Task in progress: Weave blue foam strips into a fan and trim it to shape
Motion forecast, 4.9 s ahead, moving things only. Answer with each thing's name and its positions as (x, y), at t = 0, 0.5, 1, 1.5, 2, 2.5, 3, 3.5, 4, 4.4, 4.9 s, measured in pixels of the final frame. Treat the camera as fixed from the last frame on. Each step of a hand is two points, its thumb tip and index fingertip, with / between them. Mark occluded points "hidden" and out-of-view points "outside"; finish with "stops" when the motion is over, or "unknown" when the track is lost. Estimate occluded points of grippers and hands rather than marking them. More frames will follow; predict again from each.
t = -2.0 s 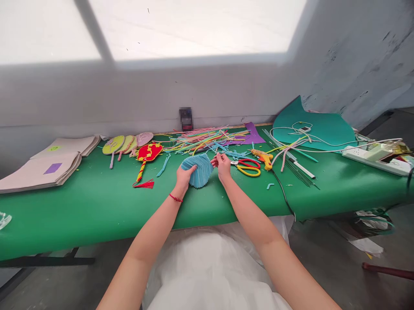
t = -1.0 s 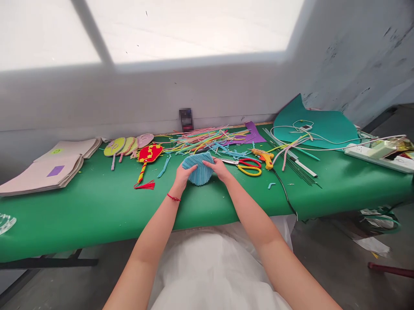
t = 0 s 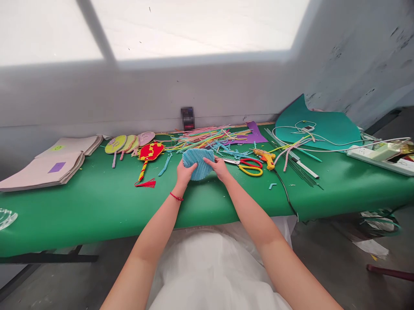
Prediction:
blue woven fan with wire stem: (199, 164) (197, 166) (188, 183) (189, 183) (189, 184) (189, 183) (190, 183) (195, 175) (195, 186) stops
left hand: (198, 163)/(191, 157) (195, 165)/(194, 161) (187, 183)/(177, 170) (194, 196)/(194, 185) (194, 198)/(191, 184) (193, 197)/(190, 185) (186, 189)/(188, 187) (187, 179)/(189, 180) (195, 194)/(192, 185) (198, 200)/(196, 188) (198, 200)/(194, 187)
right hand: (205, 159)/(205, 157) (212, 158)/(211, 169) (221, 182)/(222, 184) (219, 182)/(219, 185) (224, 186)/(220, 190) (215, 185)/(221, 188) (218, 187)/(220, 191) (224, 186)/(222, 188) (224, 189)/(225, 193) (223, 187)/(225, 192) (220, 185)/(226, 189)

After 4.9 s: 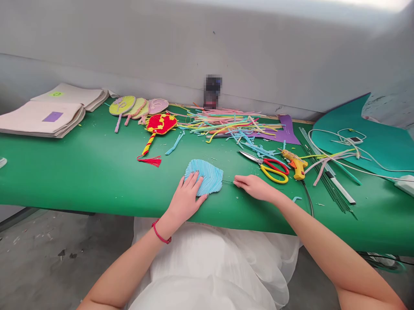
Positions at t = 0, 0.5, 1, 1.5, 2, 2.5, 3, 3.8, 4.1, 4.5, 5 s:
blue woven fan with wire stem: (204, 177) (204, 177) (203, 172) (206, 145) (218, 162) (217, 163) (213, 155) (217, 161) stops
left hand: (206, 194)/(204, 178) (206, 194)/(205, 178) (207, 163)/(205, 150) (200, 138)/(200, 138) (214, 154)/(211, 149) (213, 155)/(213, 156) (206, 148)/(207, 148) (212, 154)/(213, 155) (211, 151)/(214, 154) (209, 150)/(211, 152) (213, 153)/(214, 153)
right hand: (235, 182)/(241, 189) (235, 179)/(239, 184) (223, 175)/(226, 179) (214, 160)/(219, 165) (231, 150)/(228, 154) (228, 152)/(225, 153) (227, 153)/(225, 157) (231, 150)/(225, 153) (230, 150)/(225, 151) (228, 151)/(223, 152) (231, 149)/(225, 151)

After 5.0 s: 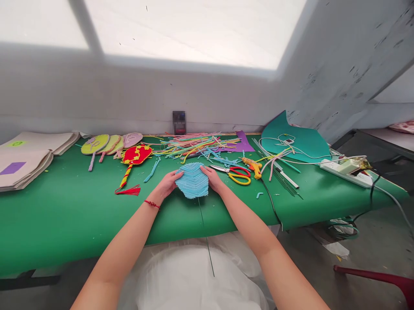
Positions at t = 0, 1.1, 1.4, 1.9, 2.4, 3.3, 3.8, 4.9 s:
blue woven fan with wire stem: (193, 180) (192, 178) (192, 171) (190, 173) stops
left hand: (186, 173)/(188, 172) (183, 169)/(184, 171) (187, 174)/(186, 174) (188, 177)/(182, 172) (194, 184)/(193, 173) (188, 179)/(189, 171) (183, 176)/(187, 172) (183, 175)/(186, 171)
right hand: (200, 167)/(197, 168) (201, 167)/(200, 170) (205, 163)/(206, 164) (214, 169)/(214, 165) (212, 164)/(212, 159) (205, 153)/(200, 149) (195, 154)/(191, 152) (199, 125)/(198, 128)

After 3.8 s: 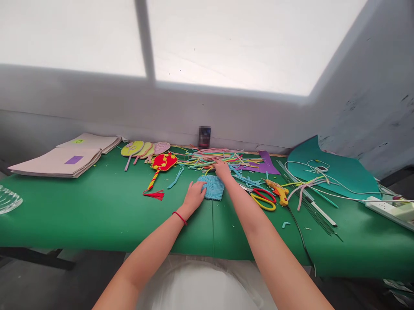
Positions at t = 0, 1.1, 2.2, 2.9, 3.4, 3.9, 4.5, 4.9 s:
pink fuzzy strip: hidden (224, 144) (225, 147) (234, 133) (227, 151) (219, 163) (225, 163) (210, 167)
left hand: (205, 189)/(208, 185) (204, 187)/(208, 184) (205, 188)/(209, 186) (205, 188)/(209, 186) (200, 179)/(200, 171) (203, 178)/(205, 176) (211, 173)/(210, 177) (196, 174)/(194, 179)
right hand: (217, 168)/(212, 166) (225, 142)/(223, 144) (224, 141)/(222, 141) (236, 111)/(236, 116) (202, 166)/(201, 168) (207, 176)/(203, 176) (217, 170)/(212, 167) (227, 165)/(226, 157)

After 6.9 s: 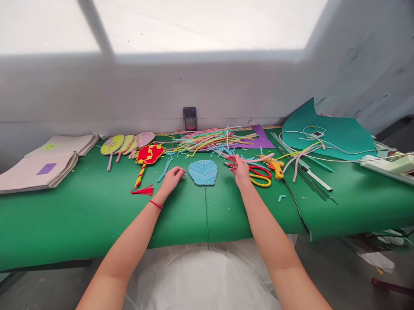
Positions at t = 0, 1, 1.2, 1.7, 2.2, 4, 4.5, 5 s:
blue woven fan with wire stem: (203, 172) (199, 168) (192, 169) (209, 198) hidden (157, 156) (201, 164) (207, 178)
pink fuzzy strip: (249, 161) (248, 177) (252, 178) (270, 179) (273, 179) (272, 179) (267, 171) (244, 171)
left hand: (185, 171)/(185, 173) (196, 170)/(191, 163) (187, 167)/(186, 164) (205, 193)/(208, 188) unknown
right hand: (234, 154)/(227, 157) (223, 157)/(217, 158) (226, 155)/(219, 157) (244, 152)/(238, 151) (249, 152)/(244, 150) (248, 154)/(244, 152) (236, 154)/(230, 157) (224, 159)/(222, 163)

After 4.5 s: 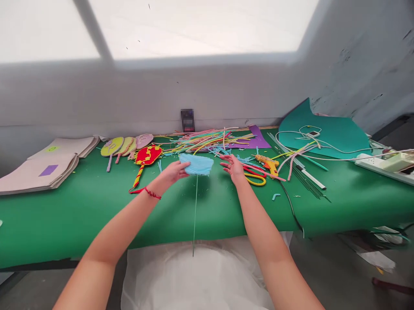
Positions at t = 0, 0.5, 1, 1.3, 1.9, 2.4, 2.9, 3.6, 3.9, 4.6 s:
blue woven fan with wire stem: (196, 164) (203, 178) (203, 178) (203, 178) (200, 179) (196, 175) (196, 172) (200, 170) (198, 171) (192, 164)
pink fuzzy strip: (261, 171) (239, 171) (237, 170) (239, 169) (232, 176) (232, 176) (237, 175) (244, 186) (246, 183) (242, 186)
left hand: (192, 164)/(191, 165) (190, 172)/(190, 175) (198, 183)/(198, 172) (195, 176)/(196, 169) (190, 177)/(191, 167) (185, 171)/(183, 161) (184, 168)/(180, 158) (192, 171)/(192, 169) (191, 171)/(193, 171) (186, 166)/(189, 167)
right hand: (231, 154)/(225, 158) (219, 160)/(218, 163) (213, 166)/(212, 167) (219, 157)/(214, 162) (219, 157)/(216, 161) (214, 160)/(214, 161) (210, 162)/(212, 166) (211, 163)/(218, 162) (210, 164)/(215, 164) (201, 173)/(203, 174)

